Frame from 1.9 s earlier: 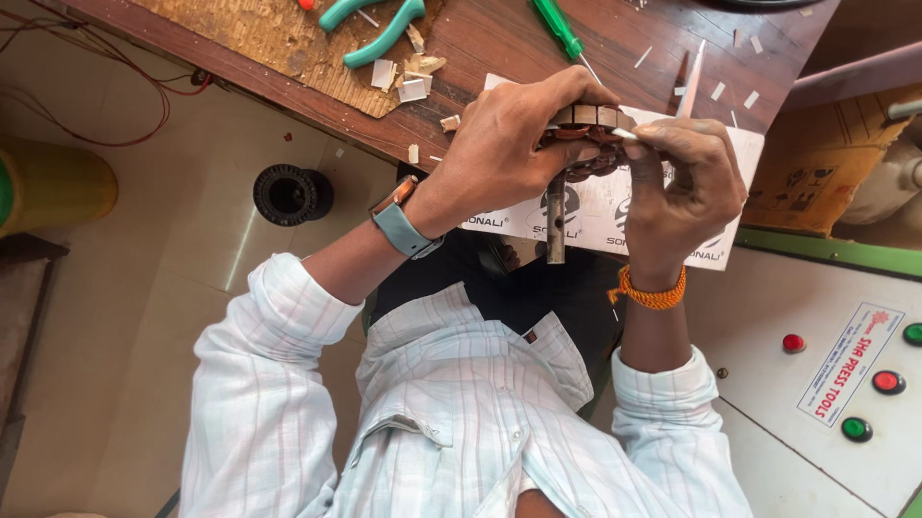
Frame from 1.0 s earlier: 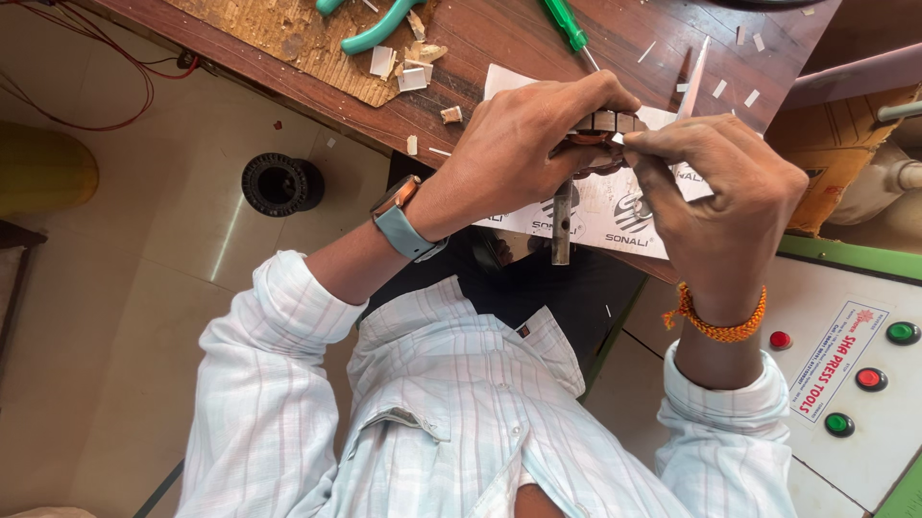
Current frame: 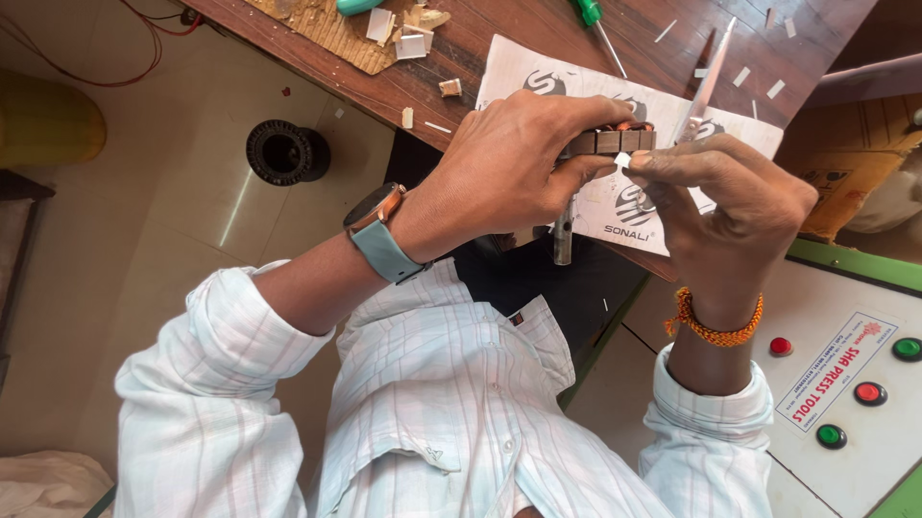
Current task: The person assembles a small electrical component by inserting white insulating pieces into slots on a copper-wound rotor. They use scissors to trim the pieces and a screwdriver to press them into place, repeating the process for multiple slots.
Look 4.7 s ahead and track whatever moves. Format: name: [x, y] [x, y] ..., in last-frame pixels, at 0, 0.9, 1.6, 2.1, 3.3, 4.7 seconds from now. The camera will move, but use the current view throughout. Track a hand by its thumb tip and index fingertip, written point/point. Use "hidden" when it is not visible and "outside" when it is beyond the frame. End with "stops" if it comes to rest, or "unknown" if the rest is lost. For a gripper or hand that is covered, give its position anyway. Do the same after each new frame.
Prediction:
copper-wound rotor with metal shaft: [588, 142] [633, 135] [613, 138] [581, 169] [559, 168] [578, 149]
small white insulating piece: [622, 160] [654, 148] hidden hidden hidden hidden
left hand: [610, 165]/[626, 116] [640, 159]/[629, 124] [620, 167]/[601, 125] [602, 219]/[600, 132] [589, 225]/[585, 164] [597, 190]/[608, 142]
right hand: [638, 157]/[647, 152] [667, 155]/[669, 146] [617, 154]/[629, 150] [593, 210]/[631, 148] [584, 217]/[612, 157] unknown

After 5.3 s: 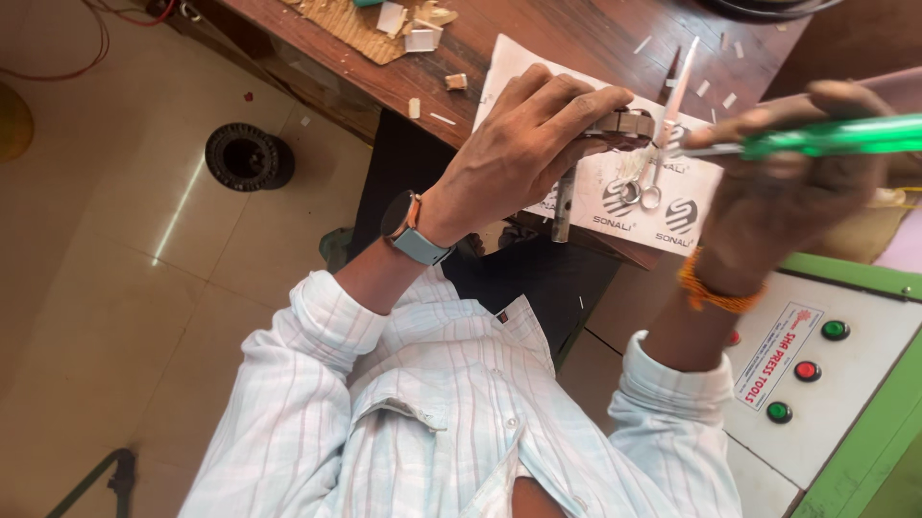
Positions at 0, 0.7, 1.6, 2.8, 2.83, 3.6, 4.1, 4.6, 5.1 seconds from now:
copper-wound rotor with metal shaft: [594, 132] [601, 129] [601, 123] [598, 125] [597, 124] [594, 168] [592, 163] stops
green-handled screwdriver: [814, 141] [764, 149] [751, 158] [739, 169] [738, 172] [743, 261] [708, 274] [714, 249] [719, 237]
left hand: [595, 146]/[621, 90] [602, 151]/[624, 92] [608, 145]/[621, 87] [616, 147]/[624, 85] [615, 148]/[623, 84] [585, 238]/[621, 229] [588, 233]/[616, 216] [600, 229]/[628, 197] [607, 226]/[637, 197]
right hand: [796, 147]/[825, 85] [745, 155]/[790, 99] [675, 133]/[722, 126] [682, 144]/[725, 136] [679, 146]/[721, 139] [702, 280]/[737, 268] [661, 275]/[697, 275] [656, 244]/[691, 240] [660, 233]/[691, 230]

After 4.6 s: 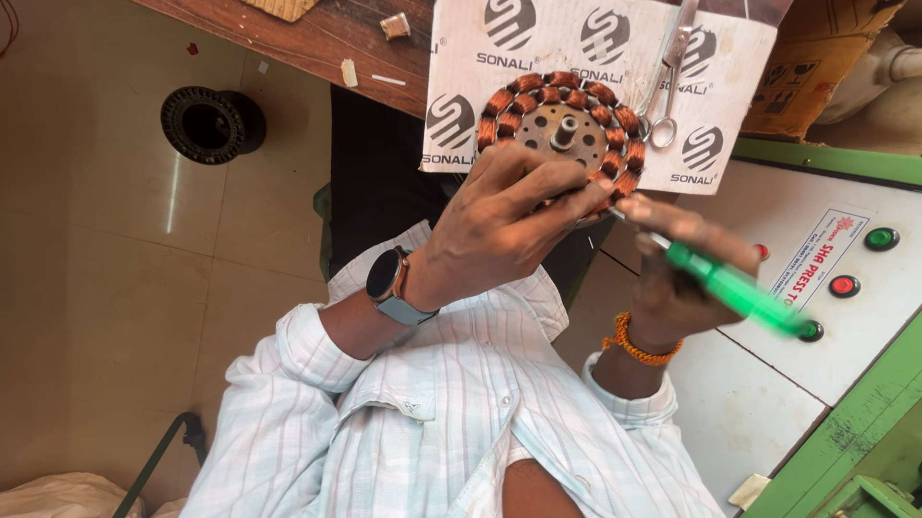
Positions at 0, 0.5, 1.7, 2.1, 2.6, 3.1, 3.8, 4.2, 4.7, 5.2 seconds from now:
copper-wound rotor with metal shaft: [562, 144] [562, 142] [566, 154] [570, 145] [533, 118] [527, 113] [534, 116] [536, 110] [531, 98] [527, 97]
green-handled screwdriver: [706, 270] [711, 256] [703, 218] [782, 150] [797, 133] [741, 121] [753, 112] [748, 93] [691, 112] [706, 116]
left hand: [580, 219]/[607, 186] [586, 218]/[616, 188] [584, 213]/[607, 164] [582, 193]/[602, 130] [535, 155]/[539, 71] [539, 146]/[538, 55] [576, 124]/outside [581, 115]/outside [580, 109]/outside [560, 89]/outside
right hand: [646, 233]/[689, 225] [650, 221]/[687, 214] [628, 187]/[668, 186] [682, 153]/[720, 135] [722, 140]/[740, 107] [650, 107]/[688, 91] [683, 100]/[707, 75] [665, 85]/[691, 51] [607, 121]/[632, 81] [654, 133]/[671, 82]

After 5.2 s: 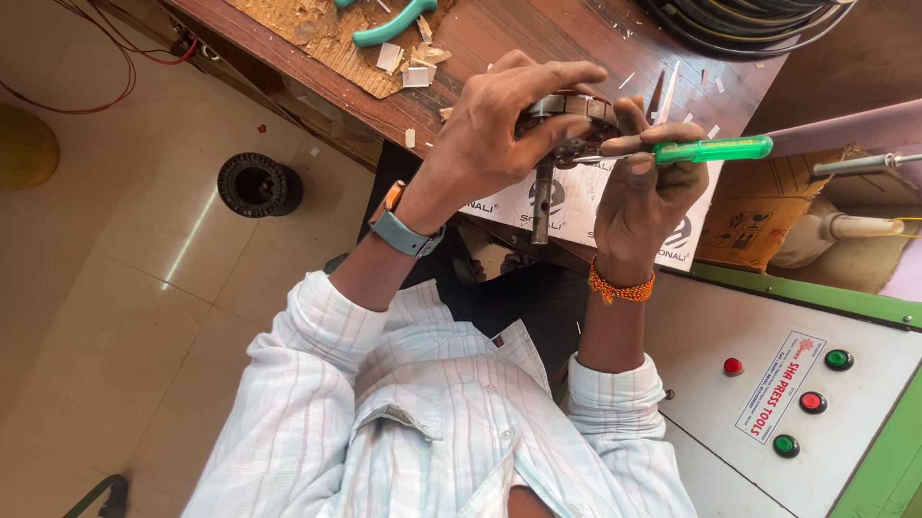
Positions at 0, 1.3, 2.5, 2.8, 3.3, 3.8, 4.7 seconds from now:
copper-wound rotor with metal shaft: [562, 124] [565, 132] [562, 138] [562, 132] [560, 120] [553, 123] [547, 112]
green-handled screwdriver: [677, 152] [702, 143] [697, 149] [700, 168] [730, 141] [693, 136] [694, 125]
left hand: [583, 124]/[599, 56] [562, 147]/[592, 50] [570, 152]/[599, 97] [582, 156]/[592, 59] [568, 141]/[574, 87] [562, 142]/[571, 88] [553, 131]/[553, 82]
right hand: [643, 159]/[655, 132] [670, 140]/[679, 124] [641, 144]/[664, 134] [642, 150]/[663, 142] [687, 135]/[701, 120] [642, 121]/[660, 116] [646, 111]/[665, 99]

